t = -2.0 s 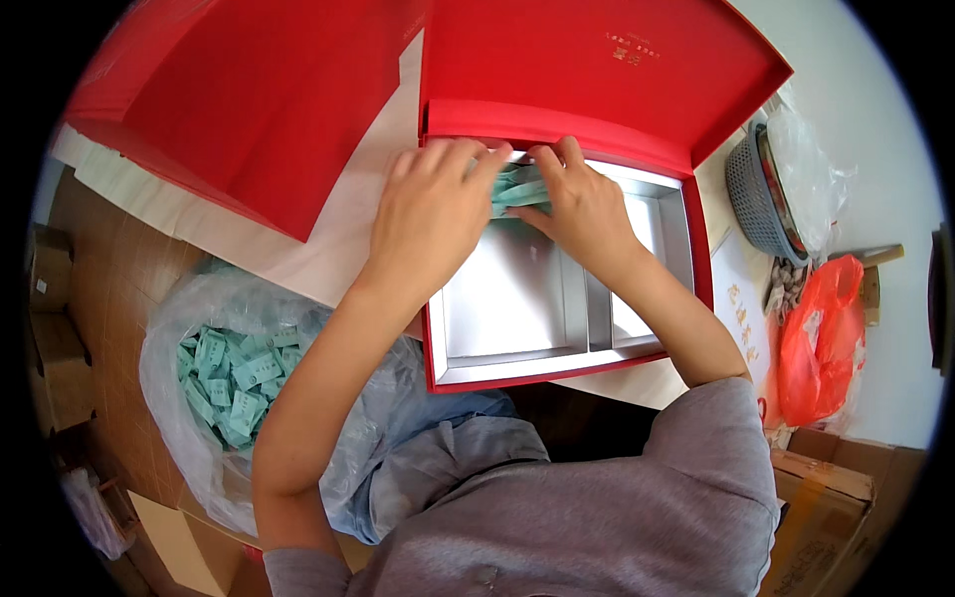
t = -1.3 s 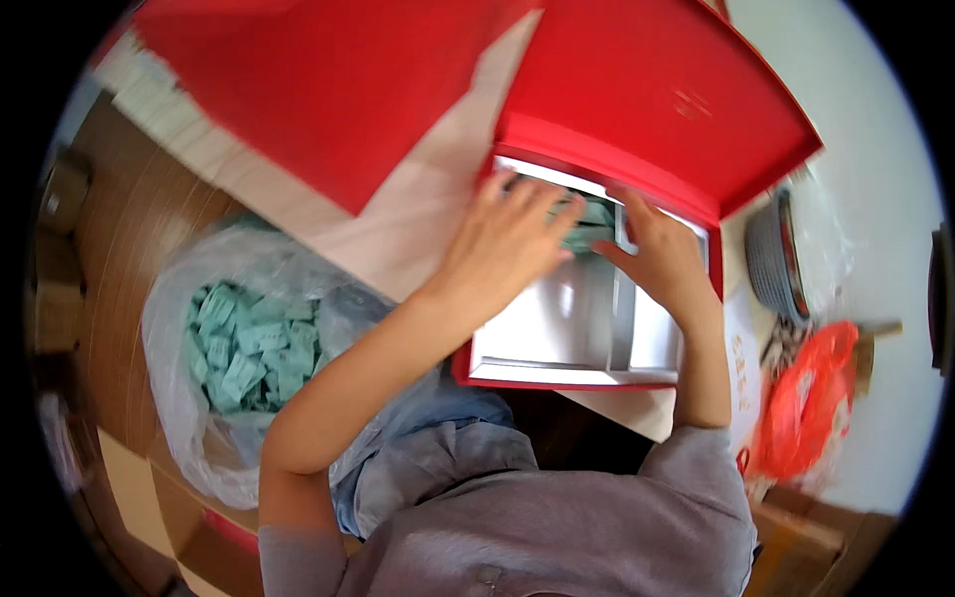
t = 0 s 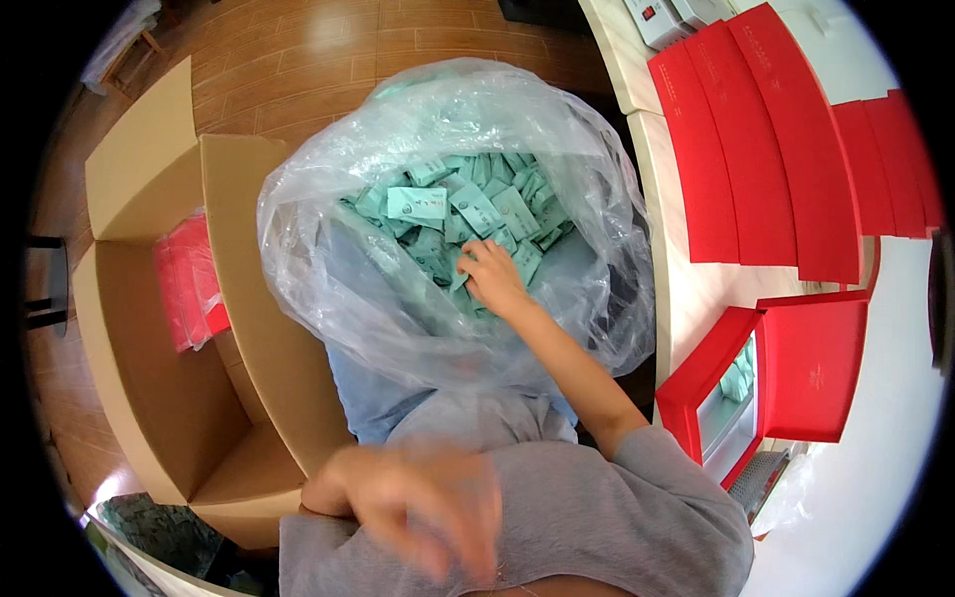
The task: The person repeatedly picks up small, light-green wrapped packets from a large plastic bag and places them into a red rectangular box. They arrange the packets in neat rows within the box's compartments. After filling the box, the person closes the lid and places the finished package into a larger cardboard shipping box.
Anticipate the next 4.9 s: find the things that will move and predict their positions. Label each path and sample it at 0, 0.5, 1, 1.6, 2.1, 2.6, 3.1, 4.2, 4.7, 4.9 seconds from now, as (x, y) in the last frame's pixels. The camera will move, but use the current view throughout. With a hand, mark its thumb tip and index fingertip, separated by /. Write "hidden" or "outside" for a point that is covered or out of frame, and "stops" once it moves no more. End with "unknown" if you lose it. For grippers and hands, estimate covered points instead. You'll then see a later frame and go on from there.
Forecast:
bunch of light-green packets: hidden (434, 299) (437, 314) (409, 292) (424, 283) (402, 296) (405, 290) (456, 301) (478, 303) (491, 309)
left hand: (440, 566)/(474, 553) (415, 265)/(454, 277) (440, 279)/(448, 288) (412, 269)/(414, 260) (410, 268)/(417, 261) (401, 287)/(398, 264) (385, 263)/(392, 253) (451, 293)/(444, 260) (485, 296)/(469, 264) (520, 320)/(482, 257)
right hand: (474, 278)/(460, 269) (467, 318)/(473, 293) (481, 230)/(486, 217) (453, 260)/(460, 228) (423, 261)/(431, 254) (419, 213)/(436, 202) (496, 234)/(486, 223) (489, 313)/(502, 304) (514, 287)/(508, 296) (519, 286)/(507, 291)

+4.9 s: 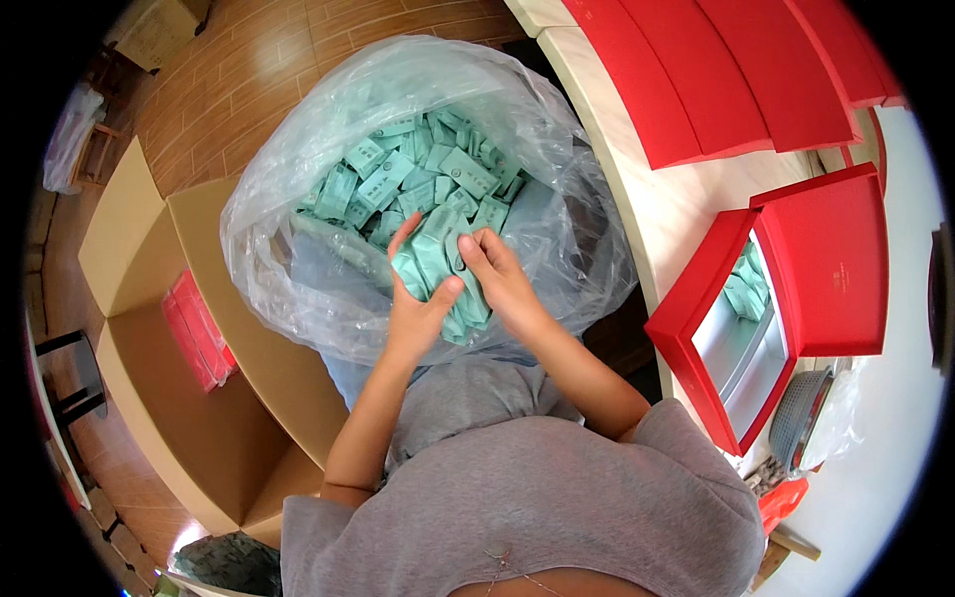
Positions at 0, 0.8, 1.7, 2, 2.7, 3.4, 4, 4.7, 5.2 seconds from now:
bunch of light-green packets: (442, 272) (754, 321) (730, 317) stops
bunch of light-green packets: hidden hidden hidden hidden hidden (428, 250) (427, 264) (401, 270) (381, 267)
left hand: (459, 276)/(417, 222) (583, 305)/(595, 271) (519, 282)/(525, 270) (470, 284)/(476, 271) (404, 268)/(415, 258) (379, 246)/(391, 243) (401, 243)/(410, 237) (390, 240)/(388, 225) (383, 241)/(345, 238)
right hand: (460, 241)/(458, 250) (739, 336)/(771, 325) (759, 301)/(801, 279) (488, 213)/(488, 196) (473, 253)/(451, 227) (444, 233)/(436, 225) (412, 237)/(430, 228) (421, 258)/(418, 273) (410, 284)/(405, 265)

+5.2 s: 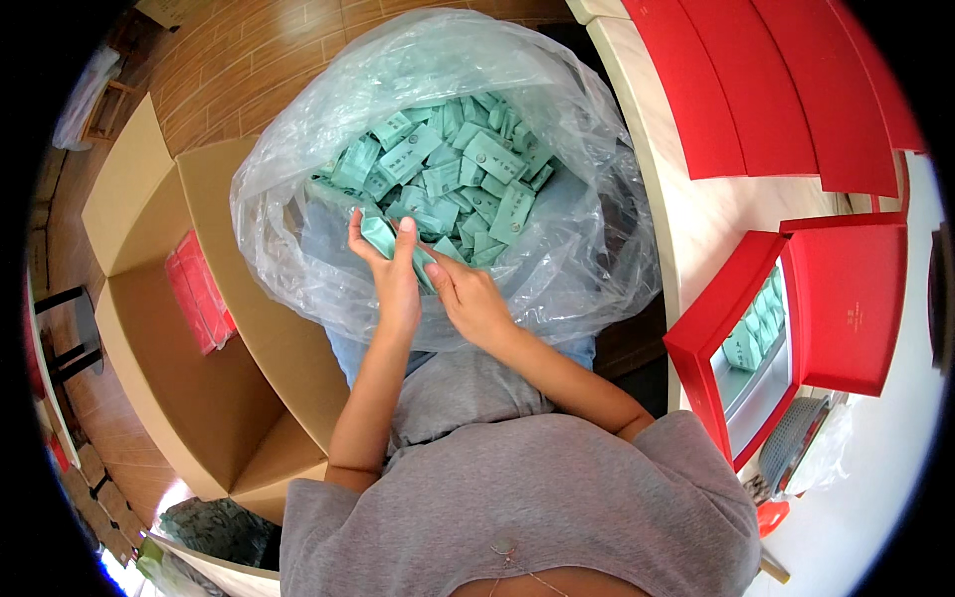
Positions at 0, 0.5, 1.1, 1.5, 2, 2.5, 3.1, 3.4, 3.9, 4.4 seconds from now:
bunch of light-green packets: (398, 248) (409, 245) (417, 257) (400, 256) (392, 261) (411, 267) (436, 260) (437, 260) (407, 238) (424, 244)
left hand: (404, 221)/(362, 213) (396, 220)/(372, 208) (426, 228)/(400, 221) (398, 231)/(356, 243) (389, 231)/(352, 245) (408, 236)/(400, 231) (432, 227)/(448, 229) (447, 243)/(446, 235) (424, 233)/(401, 209) (428, 238)/(409, 212)
right hand: (428, 269)/(424, 247) (437, 251)/(435, 224) (433, 246)/(444, 243) (428, 255)/(440, 248) (442, 259)/(449, 231) (507, 223)/(517, 185) (475, 202)/(470, 202) (501, 183)/(513, 169) (506, 188)/(512, 174) (476, 205)/(462, 197)

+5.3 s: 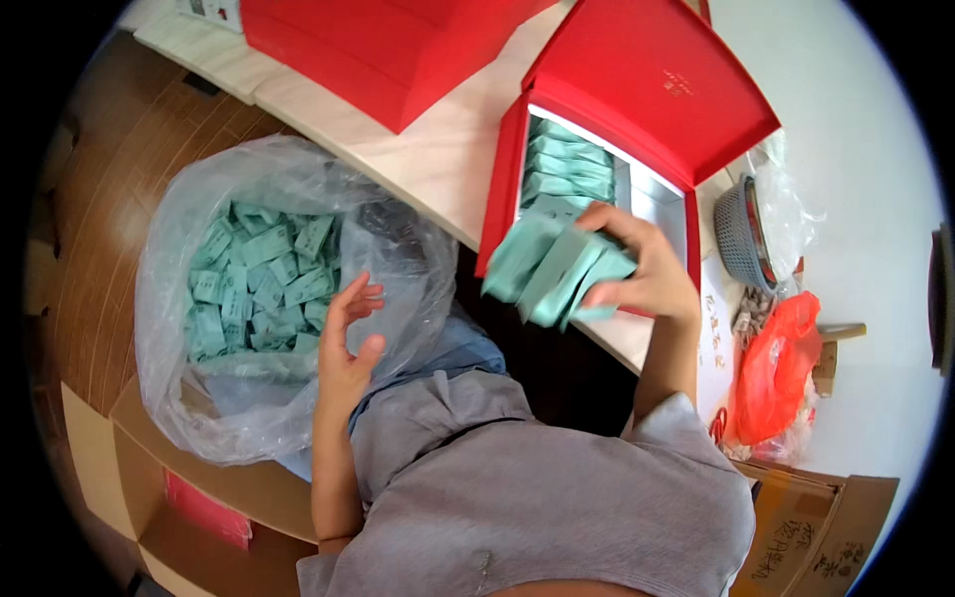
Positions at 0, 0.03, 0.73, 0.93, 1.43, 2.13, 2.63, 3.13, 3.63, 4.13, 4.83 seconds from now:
bunch of light-green packets: (557, 269) (582, 254) (570, 247) (570, 247) (570, 247) (570, 247) (570, 247) (570, 247) (570, 247) (570, 247) (580, 225)
small bunch of light-green packets: hidden hidden hidden hidden hidden (341, 260) (339, 252) (273, 312) (288, 312) (624, 247) (571, 258)
left hand: (385, 330)/(364, 274) (391, 325)/(374, 274) (346, 317)/(343, 296) (334, 315)/(332, 296) (281, 372)/(279, 358) (315, 318)/(315, 320) (280, 300)/(265, 299) (253, 334)/(251, 321) (243, 309)/(268, 270) (361, 270)/(367, 248) (539, 223)/(576, 180)
right hand: (570, 309)/(571, 242) (597, 295)/(601, 233) (667, 173)/(677, 186) (464, 238)/(479, 242) (329, 302)/(314, 267) (343, 269)/(346, 255) (336, 236)/(339, 232) (287, 330)/(267, 278) (309, 357)/(304, 299) (652, 255)/(649, 244) (606, 272)/(604, 258)

